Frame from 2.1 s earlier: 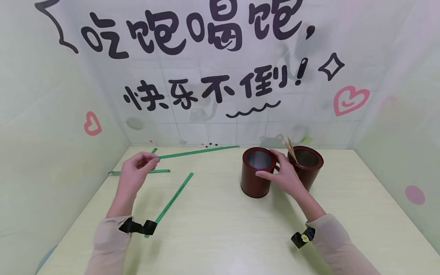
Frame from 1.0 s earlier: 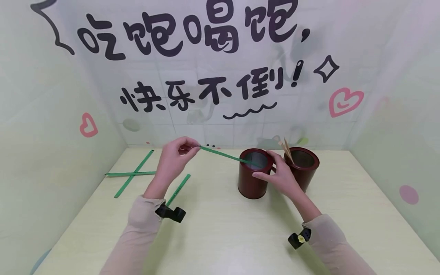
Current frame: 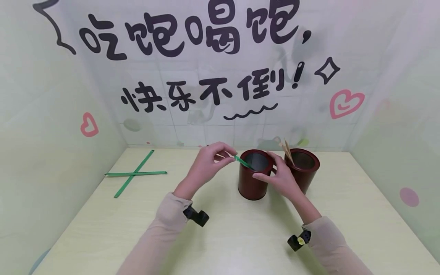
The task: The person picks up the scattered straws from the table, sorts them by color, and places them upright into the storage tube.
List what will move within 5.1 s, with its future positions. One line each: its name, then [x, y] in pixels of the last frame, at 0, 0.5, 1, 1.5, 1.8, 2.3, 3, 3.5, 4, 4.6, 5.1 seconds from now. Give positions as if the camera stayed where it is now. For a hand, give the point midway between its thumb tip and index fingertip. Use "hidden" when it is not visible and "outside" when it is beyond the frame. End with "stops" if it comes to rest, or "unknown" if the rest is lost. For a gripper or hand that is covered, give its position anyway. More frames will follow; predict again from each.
green wrapped straw: [169, 203] [169, 203] [169, 203] [169, 203] [169, 203] [169, 203] [168, 203] [166, 200] [169, 173] [178, 140] [211, 118]
left hand: [228, 157] [229, 163] [205, 165] [178, 171] [165, 180] [152, 195] [149, 217] [150, 214] [160, 194] [185, 160] [217, 141]

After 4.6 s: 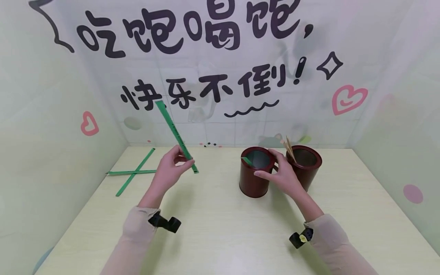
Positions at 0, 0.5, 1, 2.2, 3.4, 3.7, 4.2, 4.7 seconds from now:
green wrapped straw: [178, 138] [211, 116] [247, 116] [248, 159] stops
left hand: [186, 159] [217, 139] [246, 138] [221, 140] [170, 146] [156, 150] [133, 159] [123, 168]

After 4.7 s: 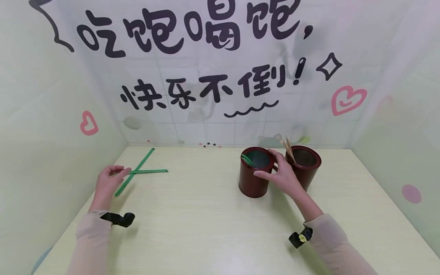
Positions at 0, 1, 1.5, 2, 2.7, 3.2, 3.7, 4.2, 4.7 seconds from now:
green wrapped straw: [135, 171] [138, 170] [138, 162] [141, 141] [163, 96] [202, 95] [227, 109] [245, 123] [249, 149]
green wrapped straw: [140, 172] [140, 173] [145, 178] [149, 171] [167, 179] [168, 210] stops
left hand: [122, 168] [120, 188] [120, 186] [129, 167] [155, 132] [193, 132] [226, 139] [244, 146] [241, 140]

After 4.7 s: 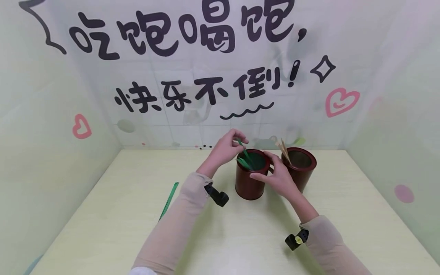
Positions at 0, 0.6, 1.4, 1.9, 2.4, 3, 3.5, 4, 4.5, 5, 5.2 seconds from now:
green wrapped straw: [166, 209] [166, 209] [166, 209] [166, 209] [166, 209] [162, 217] [159, 216] [156, 197] [163, 169] [174, 152] [182, 146]
left hand: [237, 142] [204, 141] [170, 156] [162, 168] [161, 180] [161, 193] [160, 199] [155, 179] [156, 157] [169, 143] [177, 138]

